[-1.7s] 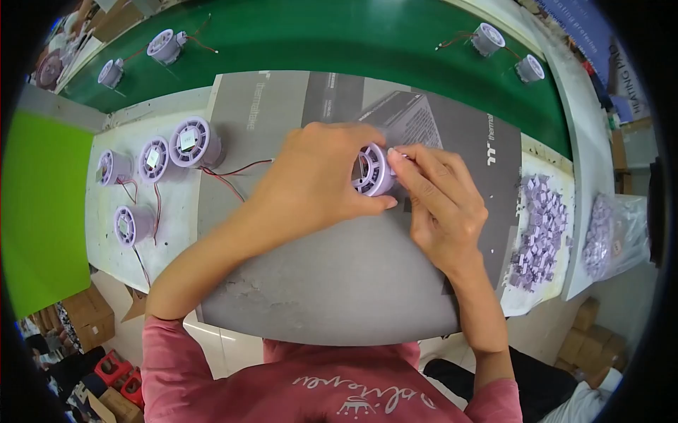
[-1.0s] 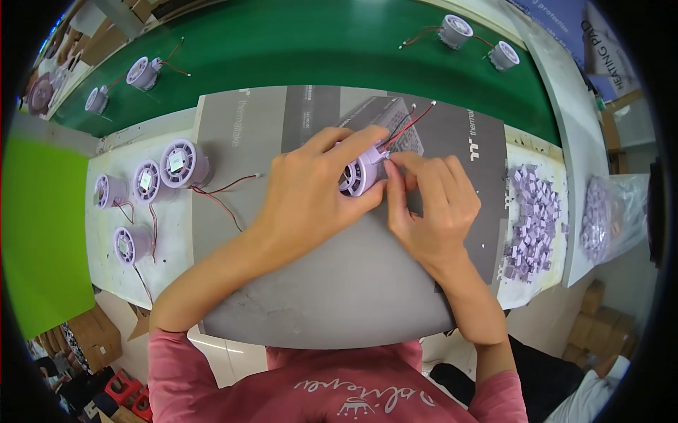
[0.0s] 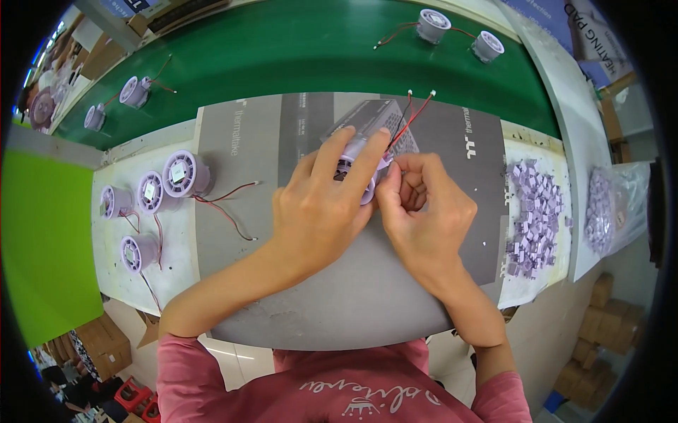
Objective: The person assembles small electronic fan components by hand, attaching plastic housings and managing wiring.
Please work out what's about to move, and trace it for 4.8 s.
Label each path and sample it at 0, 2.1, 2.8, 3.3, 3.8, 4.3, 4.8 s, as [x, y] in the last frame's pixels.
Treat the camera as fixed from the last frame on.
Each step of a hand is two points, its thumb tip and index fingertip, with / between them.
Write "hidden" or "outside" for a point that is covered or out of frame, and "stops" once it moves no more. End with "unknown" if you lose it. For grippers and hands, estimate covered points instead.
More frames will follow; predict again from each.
purple round fan with wires: [359, 169] [169, 71] stops
purple round fan with wires: [432, 25] [393, 28] [347, 110] [286, 240] stops
small purple plastic housing: hidden hidden [532, 227] [404, 141] [406, 145] [403, 149] [395, 163]
left hand: [363, 183]/[382, 138] [385, 21]/outside [304, 238]/[306, 213] [357, 192]/[356, 203] [378, 159]/[380, 168] [375, 158]/[374, 176] [384, 169]/[383, 188]
right hand: [389, 171]/[397, 175] [513, 240]/[518, 225] [541, 235]/[535, 198] [416, 153]/[400, 107] [412, 158]/[408, 121] [409, 161]/[404, 128] [399, 175]/[392, 142]

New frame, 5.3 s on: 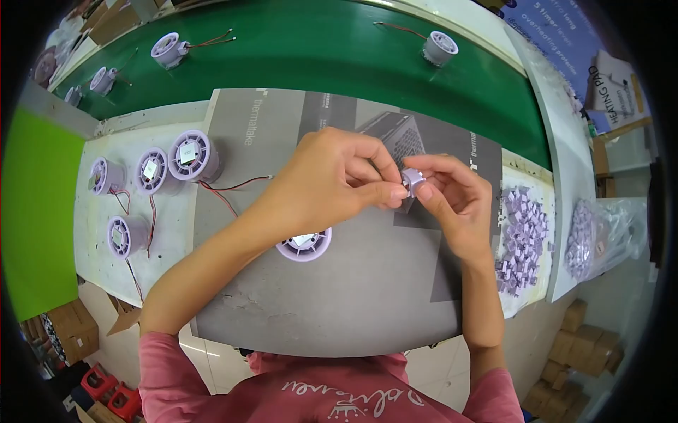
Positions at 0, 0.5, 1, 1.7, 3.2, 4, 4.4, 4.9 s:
purple round fan with wires: [304, 241] [304, 241] [304, 241] [340, 237] [362, 185] [365, 190] [366, 198] [380, 196]
small purple plastic housing: [412, 181] [404, 196] [388, 192] [353, 217] [382, 186] [377, 199] [371, 209] [367, 198]
left hand: [403, 191]/[390, 188] [389, 204]/[379, 200] [357, 216]/[359, 169] [332, 241]/[336, 217] [371, 213]/[369, 158] [371, 220]/[381, 175] [358, 223]/[370, 180] [355, 211]/[367, 174]
right hand: [412, 193]/[408, 162] [403, 210]/[400, 179] [392, 204]/[387, 179] [358, 232]/[355, 208] [384, 196]/[386, 171] [415, 193]/[403, 179] [382, 212]/[385, 201] [381, 201]/[389, 192]

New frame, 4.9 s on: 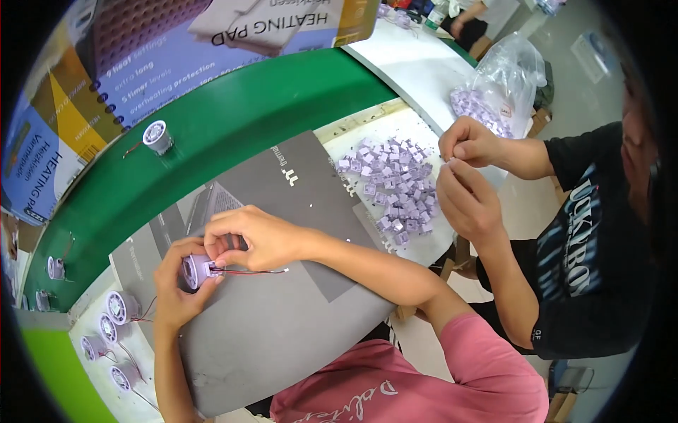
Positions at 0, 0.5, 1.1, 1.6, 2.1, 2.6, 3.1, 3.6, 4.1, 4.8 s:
purple round fan with wires: [197, 271] [185, 254] [130, 217] [100, 211] [83, 227] stops
purple round fan with wires: [158, 136] [158, 136] [158, 136] [158, 136] [158, 136] [176, 187] [216, 317] [212, 321] [208, 325] [208, 325]
small purple plastic housing: [213, 269] [205, 252] [146, 213] hidden hidden hidden hidden hidden hidden hidden
small purple plastic housing: hidden hidden hidden hidden hidden hidden [348, 207] [330, 237] [254, 223] [252, 222]
left hand: [219, 280]/[204, 253] [205, 272]/[196, 239] [147, 227]/[138, 207] [107, 199]/[98, 184] [146, 140]/[133, 149] [176, 203]/[173, 169] [225, 326]/[218, 302] [249, 286]/[252, 287] [252, 270]/[264, 271] [241, 270]/[250, 275]
right hand: [220, 265]/[219, 256] [216, 254]/[213, 242] [277, 139]/[261, 170] [224, 200]/[232, 200] [343, 201]/[350, 184] [364, 212]/[351, 190] [354, 223]/[335, 180] [353, 251]/[326, 203] [261, 240]/[248, 207] [257, 232]/[253, 194]

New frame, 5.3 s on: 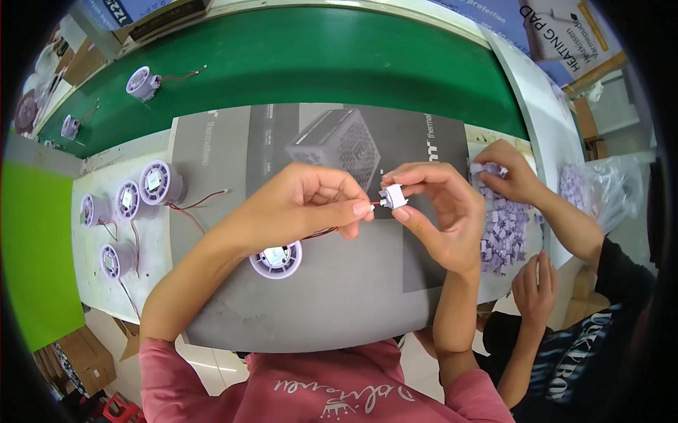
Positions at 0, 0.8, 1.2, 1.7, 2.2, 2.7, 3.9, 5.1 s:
purple round fan with wires: [275, 257] [275, 257] [275, 257] [275, 257] [275, 257] [290, 253] [332, 233] [305, 248]
small purple plastic housing: [393, 197] [393, 189] [385, 189] [362, 205] [349, 202] [328, 208] [336, 207] [344, 212]
left hand: [370, 206]/[367, 218] [365, 198]/[361, 198] [365, 204]/[363, 203] [346, 204]/[331, 178] [322, 225]/[312, 220] [282, 276]/[285, 222] [307, 262]/[309, 184] [315, 255]/[327, 189]
right hand: [396, 209]/[400, 175] [388, 203]/[392, 171] [386, 202]/[387, 170] [364, 217]/[360, 187] [354, 216]/[349, 193] [331, 220]/[327, 203] [334, 222]/[335, 199] [343, 223]/[344, 194]

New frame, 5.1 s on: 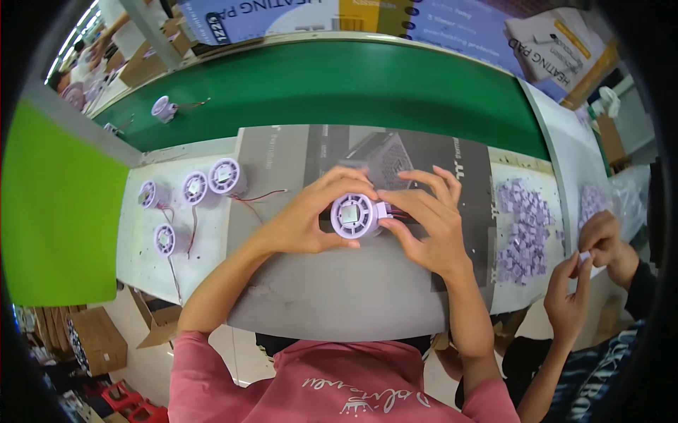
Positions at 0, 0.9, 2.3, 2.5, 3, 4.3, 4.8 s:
purple round fan with wires: [355, 216] [283, 94] stops
small purple plastic housing: hidden hidden [520, 253] [494, 237] [481, 223] [439, 230] [424, 216]
left hand: [356, 248]/[370, 192] [237, 152]/[239, 107] [369, 224]/[373, 225] [378, 220]/[389, 222] [383, 213]/[392, 211] [407, 247]/[419, 219] [400, 209]/[401, 193]
right hand: [381, 222]/[383, 196] [411, 184]/[418, 169] [528, 267]/[524, 223] [501, 255]/[505, 221] [462, 249]/[486, 215] [439, 233]/[462, 208] [411, 235]/[422, 195]

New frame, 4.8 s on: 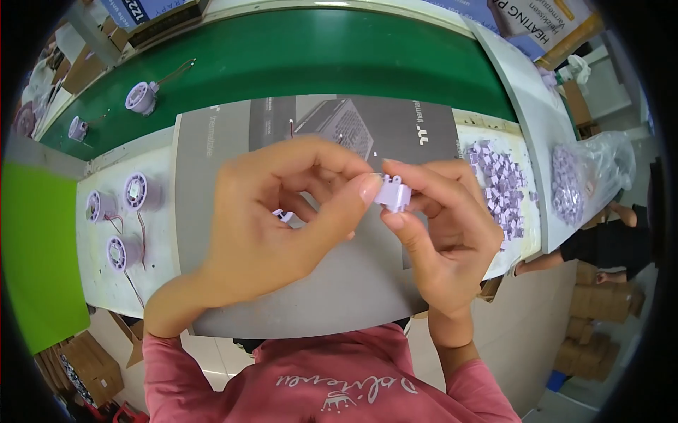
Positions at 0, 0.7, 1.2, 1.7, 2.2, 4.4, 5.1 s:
small purple plastic housing: [393, 195] [382, 202] [368, 218] [372, 213] [381, 203] [376, 161] hidden
left hand: [362, 189]/[362, 169] [343, 197]/[347, 187] [321, 223]/[324, 222] [334, 219]/[332, 222] [328, 210]/[347, 217] [337, 187]/[353, 170] [327, 185]/[342, 171]
right hand: [379, 217]/[388, 170] [387, 221]/[375, 165] [374, 220]/[352, 182] [379, 208]/[360, 179] [391, 185]/[362, 189] [377, 146]/[344, 146] [361, 152]/[365, 169]

